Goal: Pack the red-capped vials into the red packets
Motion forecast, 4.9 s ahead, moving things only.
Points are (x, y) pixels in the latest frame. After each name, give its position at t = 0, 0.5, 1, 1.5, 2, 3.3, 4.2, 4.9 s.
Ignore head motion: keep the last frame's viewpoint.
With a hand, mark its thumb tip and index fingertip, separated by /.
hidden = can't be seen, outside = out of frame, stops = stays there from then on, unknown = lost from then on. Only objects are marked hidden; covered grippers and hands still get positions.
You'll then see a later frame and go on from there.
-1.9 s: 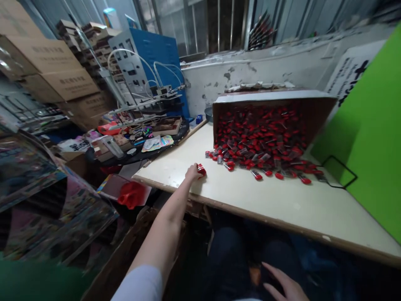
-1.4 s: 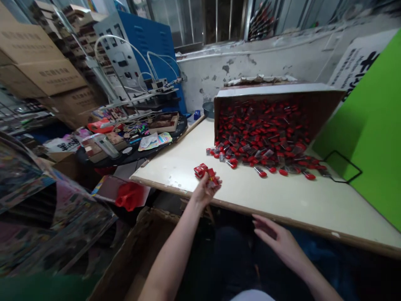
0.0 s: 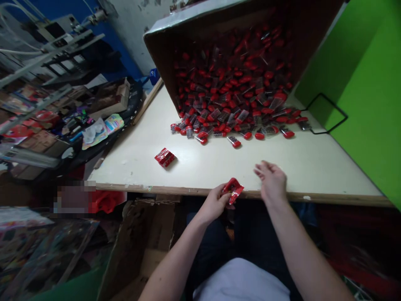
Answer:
stack of red packets: (233, 191) (222, 175) (225, 171) (214, 176) (212, 175) (212, 167) stops
thin rubber band: (258, 170) (298, 183) (305, 183) stops
red printed packet: hidden hidden hidden hidden hidden (197, 156) (204, 156) (206, 157)
red-capped vial: (234, 141) (234, 141) (234, 141) (234, 141) (234, 141) (234, 141) (228, 157) (231, 158)
left hand: (233, 193)/(234, 189) (223, 175)/(219, 176) (228, 174)/(225, 174) (195, 176)/(194, 172) (196, 179)/(197, 177) (207, 154)/(204, 157) (210, 153)/(212, 155) (218, 157)/(217, 158)
right hand: (258, 163)/(261, 166) (300, 181)/(303, 180) (229, 172)/(228, 169) (221, 176)/(223, 171) (221, 179)/(227, 179) (230, 144)/(232, 140) (223, 153)/(229, 151) (226, 153)/(233, 149)

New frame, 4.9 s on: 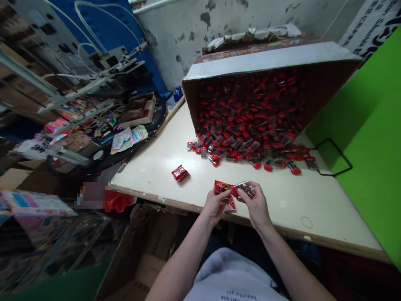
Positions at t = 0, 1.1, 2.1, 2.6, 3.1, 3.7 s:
red-capped vial: (241, 190) (236, 196) hidden hidden hidden hidden
left hand: (232, 191)/(230, 189) (230, 191)/(231, 193) (224, 192)/(228, 197) (226, 192)/(229, 195) (223, 192)/(225, 193) (220, 192)/(224, 195)
right hand: (239, 189)/(245, 185) (237, 196)/(241, 197) (232, 202)/(231, 204) (228, 202)/(228, 203) (226, 203)/(224, 204) (226, 205)/(226, 200)

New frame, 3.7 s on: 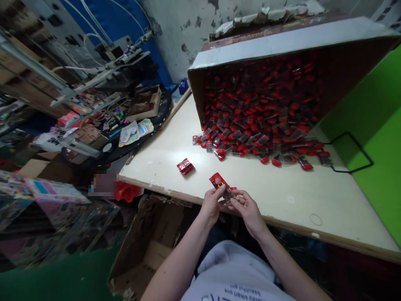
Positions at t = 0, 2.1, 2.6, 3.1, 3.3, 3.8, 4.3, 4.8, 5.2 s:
red printed packet: (220, 185) hidden (148, 269) stops
red printed packet: hidden hidden (230, 190) (230, 189) (229, 188) (225, 188) (214, 185) (228, 186) (228, 188)
red-capped vial: hidden (265, 159) (261, 183) (253, 180) (252, 179) (250, 190) (238, 196) (247, 190) (247, 192)
right hand: (231, 198)/(231, 194) (262, 160)/(264, 155) (266, 185)/(266, 178) (253, 181)/(256, 174) (250, 181)/(251, 177) (245, 189)/(245, 185) (235, 197)/(235, 195) (253, 188)/(257, 183) (251, 189)/(257, 179)

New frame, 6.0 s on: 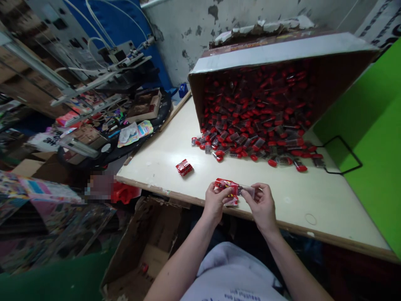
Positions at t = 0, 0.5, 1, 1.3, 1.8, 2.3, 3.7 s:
left hand: (232, 188)/(226, 184) (232, 190)/(223, 184) (232, 190)/(222, 188) (230, 190)/(222, 186) (229, 188)/(230, 188) (229, 189)/(233, 187) (231, 190)/(235, 190)
right hand: (243, 192)/(252, 188) (242, 194)/(251, 191) (239, 198)/(249, 196) (239, 196)/(250, 195) (239, 199)/(244, 194) (236, 202)/(237, 200) (232, 198)/(232, 199)

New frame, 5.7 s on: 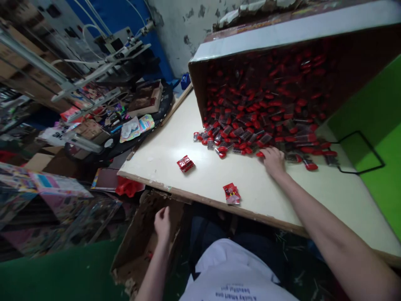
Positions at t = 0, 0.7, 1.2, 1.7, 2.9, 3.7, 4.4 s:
red-capped vial: (262, 155) (261, 194) (246, 195) (238, 196) (239, 195) hidden hidden
left hand: (173, 205)/(171, 207) (226, 184)/(226, 187) (226, 183)/(226, 190) (222, 178)/(222, 186) (233, 188)/(231, 184) (232, 192)/(237, 191) (231, 190)/(235, 191)
right hand: (263, 156)/(258, 153) (256, 196)/(257, 191) (243, 199)/(242, 191) (238, 202)/(240, 193) (237, 201)/(236, 196) (232, 202)/(235, 200) (231, 199)/(234, 197)

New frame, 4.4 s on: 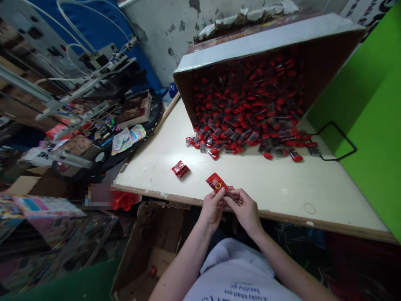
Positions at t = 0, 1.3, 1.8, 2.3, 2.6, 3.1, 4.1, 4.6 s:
red printed packet: (217, 184) (214, 186) (215, 190) (215, 191) (213, 189) (214, 190) (217, 192) (203, 196)
left hand: (224, 189)/(229, 189) (219, 192)/(223, 195) (219, 193)/(223, 197) (221, 196)/(224, 196) (220, 193)/(222, 192) (221, 193)/(222, 194) (219, 192)/(224, 195) (202, 196)/(205, 198)
right hand: (226, 198)/(228, 195) (222, 196)/(224, 196) (227, 212)/(227, 191) (228, 213)/(225, 193) (229, 207)/(226, 199) (227, 205)/(227, 199) (226, 206)/(229, 194) (236, 194)/(237, 185)

